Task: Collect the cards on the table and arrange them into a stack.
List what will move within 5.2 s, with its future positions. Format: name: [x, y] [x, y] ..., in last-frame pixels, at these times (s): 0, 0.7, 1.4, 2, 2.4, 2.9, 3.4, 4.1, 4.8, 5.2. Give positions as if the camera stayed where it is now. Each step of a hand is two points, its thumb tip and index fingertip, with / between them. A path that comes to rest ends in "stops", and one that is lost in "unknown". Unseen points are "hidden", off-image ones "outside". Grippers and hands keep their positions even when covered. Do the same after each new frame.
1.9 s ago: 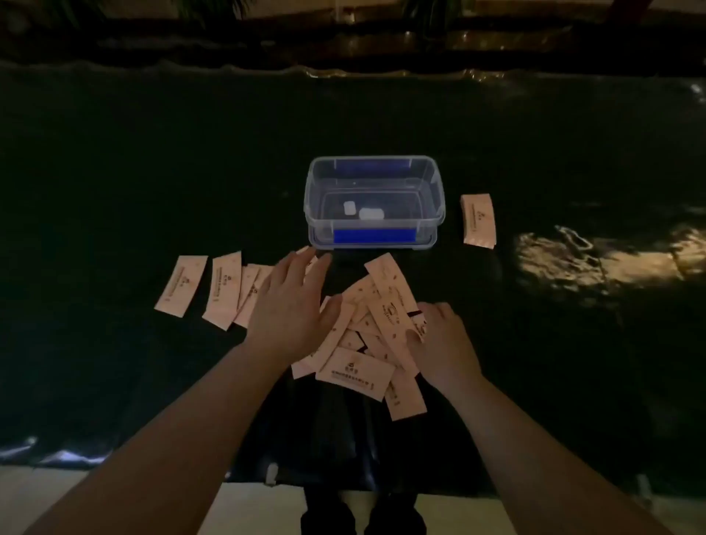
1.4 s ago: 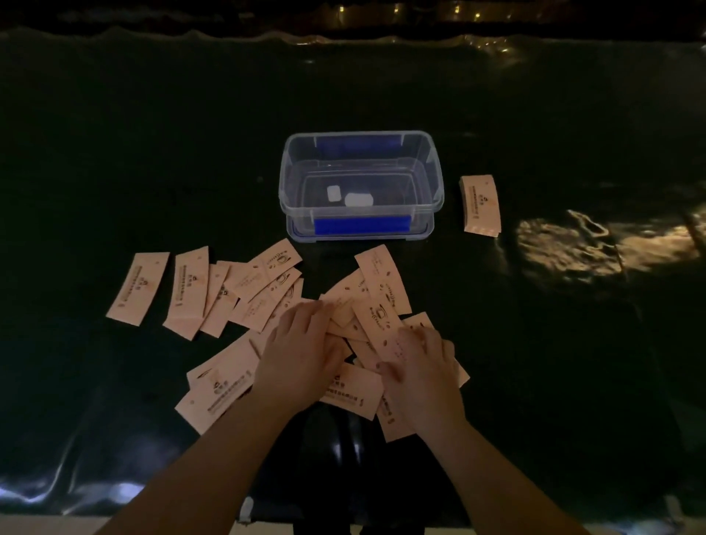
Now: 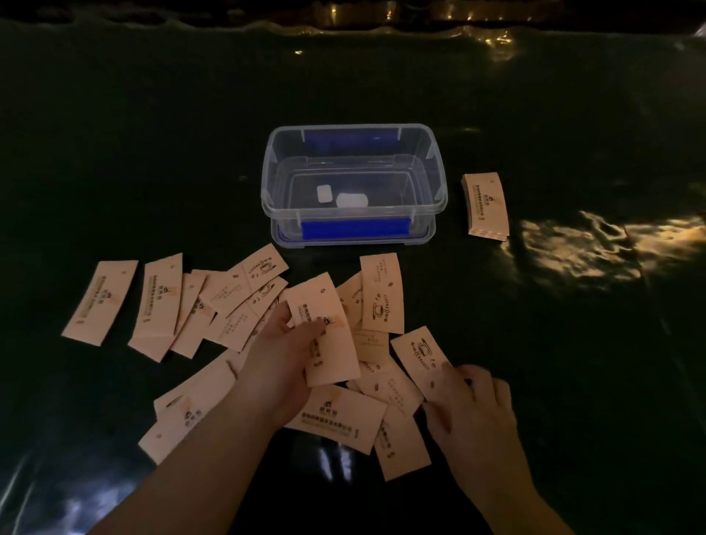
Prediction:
stack of tan cards: [323, 330] [326, 336] [329, 329] [271, 333] [298, 332] [305, 334] [283, 337] [296, 329] [321, 325] [319, 328]
tan printed card: [382, 292] [387, 286] [343, 318] hidden hidden hidden hidden hidden hidden hidden
tan printed card: [351, 296] [351, 296] [351, 296] [330, 302] [388, 313] [368, 345] [275, 332] hidden hidden hidden
tan printed card: hidden hidden hidden [348, 335] [348, 335] [344, 333] [340, 331] [399, 323] [335, 317] hidden
left hand: [320, 323]/[317, 294] [334, 320]/[330, 292] [331, 308]/[342, 294] [278, 319]/[281, 298] [297, 306]/[303, 294] [273, 276]/[327, 302] [296, 326]/[308, 304] [268, 281]/[318, 285] [320, 308]/[334, 289] [302, 292]/[327, 294]
right hand: [419, 402]/[435, 364] [369, 323]/[367, 335] [356, 326]/[352, 324] [350, 320]/[347, 295] [408, 321]/[411, 307] [401, 314]/[413, 273] [338, 352]/[355, 299] [416, 320]/[406, 319] [403, 328]/[403, 309] [394, 318]/[400, 311]

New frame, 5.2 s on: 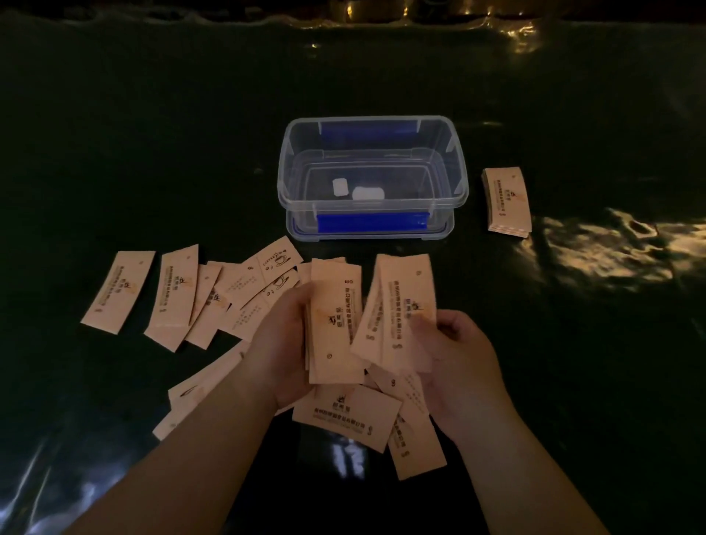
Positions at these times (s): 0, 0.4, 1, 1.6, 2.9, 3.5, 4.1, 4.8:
stack of tan cards: [334, 322] [324, 323] [327, 317] [322, 315] [353, 328] [276, 318] [327, 330] [311, 345]
tan printed card: [347, 414] [347, 414] [347, 414] [347, 414] [347, 414] [350, 394] hidden hidden
tan printed card: [399, 383] [399, 383] [399, 383] [399, 383] [399, 383] [399, 383] [392, 370] [390, 341]
left hand: [317, 285]/[343, 288] [349, 316]/[353, 298] [294, 277]/[346, 276] [337, 305]/[335, 287] [361, 334]/[373, 309] [288, 321]/[295, 287] [346, 324]/[352, 296] [332, 325]/[340, 313]
right hand: [411, 314]/[418, 307] [413, 319]/[405, 304] [439, 317]/[442, 303] [446, 303]/[453, 284] [380, 321]/[382, 320] [352, 431]/[363, 371] [365, 375]/[380, 335] [418, 364]/[413, 352]

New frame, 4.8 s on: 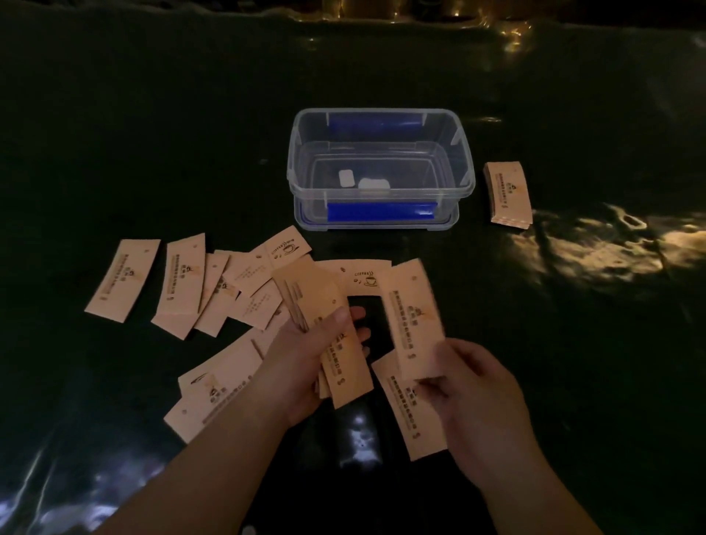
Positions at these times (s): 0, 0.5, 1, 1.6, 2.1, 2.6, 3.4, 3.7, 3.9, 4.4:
stack of tan cards: [325, 330] [296, 318] [278, 315] [245, 294] [263, 296] [328, 341] [326, 291] [330, 299] [328, 308] [294, 330]
tan printed card: [413, 320] [302, 323] hidden hidden hidden hidden hidden hidden hidden hidden
tan printed card: [410, 408] [411, 377] [424, 366] [250, 299] hidden hidden hidden hidden hidden hidden
tan printed card: hidden [321, 362] [321, 362] [321, 362] [387, 339] [334, 348] hidden hidden hidden hidden
tan printed card: [353, 277] [353, 277] [353, 277] [353, 277] [353, 277] [350, 270] [400, 282] [408, 323] [399, 303] [304, 340]
left hand: [348, 310]/[353, 299] [313, 312]/[310, 278] [294, 306]/[303, 283] [269, 289]/[262, 255] [272, 276]/[283, 265] [338, 347]/[348, 320] [322, 287]/[316, 261] [329, 288]/[322, 268] [329, 298]/[320, 277] [304, 323]/[289, 284]
right hand: [430, 347]/[426, 336] [395, 401]/[426, 374] [411, 389]/[451, 363] [342, 313]/[355, 302] [426, 306]/[422, 295] [365, 283]/[365, 268] [412, 291]/[413, 277] [419, 301]/[420, 292] [424, 299]/[418, 286] [320, 317]/[326, 283]

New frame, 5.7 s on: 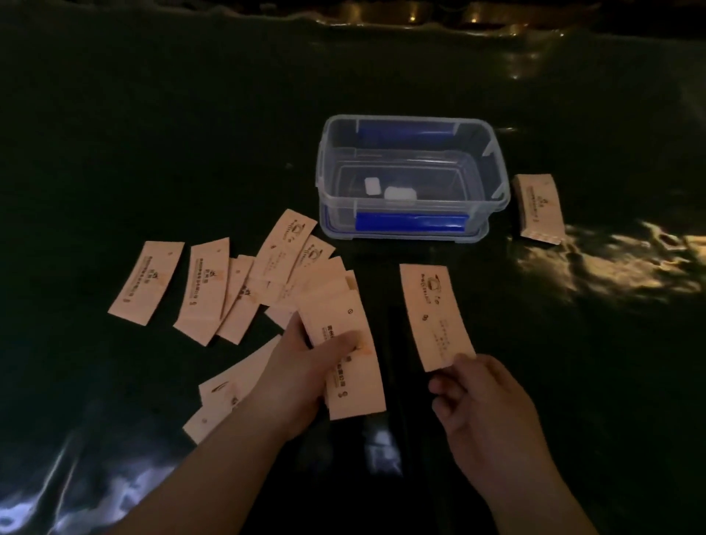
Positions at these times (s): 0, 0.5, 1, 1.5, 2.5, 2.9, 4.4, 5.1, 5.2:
stack of tan cards: [342, 342] [399, 322] [279, 302] [303, 327] [355, 325] [188, 326] [179, 324] [234, 335] [235, 336]
tan printed card: hidden [312, 318] [335, 330] [409, 306] [370, 325] hidden hidden hidden hidden
tan printed card: hidden [253, 409] [253, 409] hidden hidden [192, 424] [128, 337] hidden hidden
tan printed card: [234, 376] [234, 376] [234, 376] [234, 376] [234, 376] hidden [278, 376] [308, 346] [312, 344]
left hand: [358, 342]/[334, 300] [402, 321]/[397, 290] [282, 302]/[265, 267] [308, 328]/[288, 291] [358, 332]/[347, 292] [176, 335]/[174, 297] [183, 323]/[169, 290] [244, 331]/[227, 292] [242, 332]/[231, 293]
right hand: [449, 353]/[448, 344] [406, 413]/[409, 394] [322, 349]/[340, 305] [402, 322]/[414, 290] [383, 351]/[388, 327] [272, 377]/[265, 351] [271, 393]/[280, 355] [303, 355]/[297, 350] [314, 348]/[303, 341]

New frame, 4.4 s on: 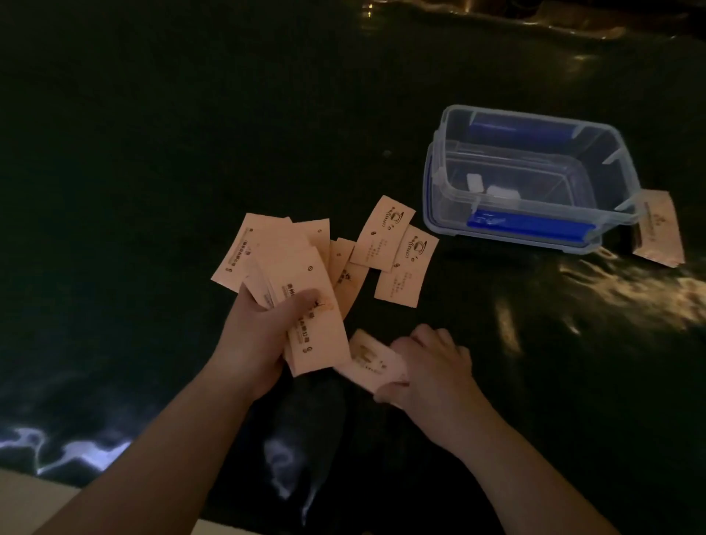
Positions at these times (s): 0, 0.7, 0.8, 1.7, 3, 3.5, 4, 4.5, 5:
stack of tan cards: [300, 300] [357, 319] [359, 320] [383, 362] [365, 298] [365, 309] [359, 312] [296, 294] [346, 296]
tan printed card: [373, 365] [436, 341] [439, 339] [397, 391] [373, 302] hidden hidden hidden hidden
tan printed card: [406, 266] [406, 266] [406, 266] [406, 266] [438, 339] [466, 313] [375, 315] hidden hidden
tan printed card: [383, 233] [383, 233] [383, 233] [383, 233] [383, 233] [383, 233] [383, 233] [379, 224] [443, 292]
left hand: [310, 300]/[288, 264] [371, 316]/[348, 275] [373, 318]/[351, 276] [403, 382]/[395, 319] [373, 293]/[349, 259] [372, 307]/[355, 270] [362, 319]/[333, 273] [300, 295]/[280, 263] [348, 298]/[323, 258]
right hand: [372, 382]/[380, 344] [432, 349]/[442, 344] [442, 344]/[447, 336] [382, 352]/[414, 308] [467, 336]/[463, 319] [479, 317]/[537, 279] [388, 338]/[398, 336] [353, 243]/[404, 225] [447, 297]/[451, 270]

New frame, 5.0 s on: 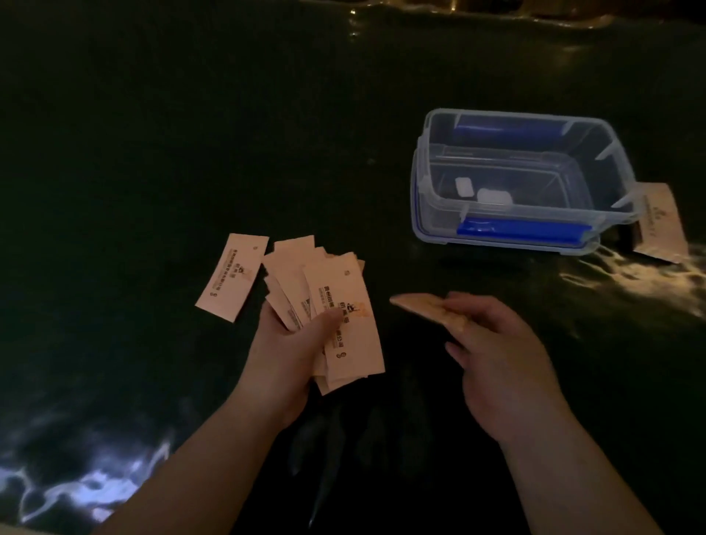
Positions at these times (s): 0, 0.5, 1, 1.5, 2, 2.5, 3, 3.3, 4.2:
stack of tan cards: [331, 318] [384, 333] [368, 340] [289, 331] [229, 317] [262, 318] [359, 318] [280, 304] [312, 306]
tan printed card: [430, 310] [494, 333] [477, 314] [310, 337] hidden hidden hidden hidden hidden
tan printed card: [330, 297] [330, 297] [330, 297] [330, 297] [324, 286] [367, 263] [398, 328] hidden hidden
tan printed card: hidden hidden hidden hidden hidden [336, 291] [336, 291] [336, 291] [388, 293]
left hand: [332, 321]/[307, 278] [393, 339]/[363, 290] [375, 348]/[338, 297] [286, 333]/[259, 292] [226, 319]/[198, 290] [257, 320]/[232, 282] [360, 323]/[327, 281] [289, 309]/[252, 270] [322, 314]/[284, 273]
right hand: [436, 313]/[438, 286] [497, 331]/[557, 285] [473, 340]/[503, 323] [349, 328]/[345, 342] [303, 312]/[342, 274] [375, 292]/[377, 281] [392, 355]/[400, 342] [367, 320]/[373, 320] [393, 307]/[390, 298]

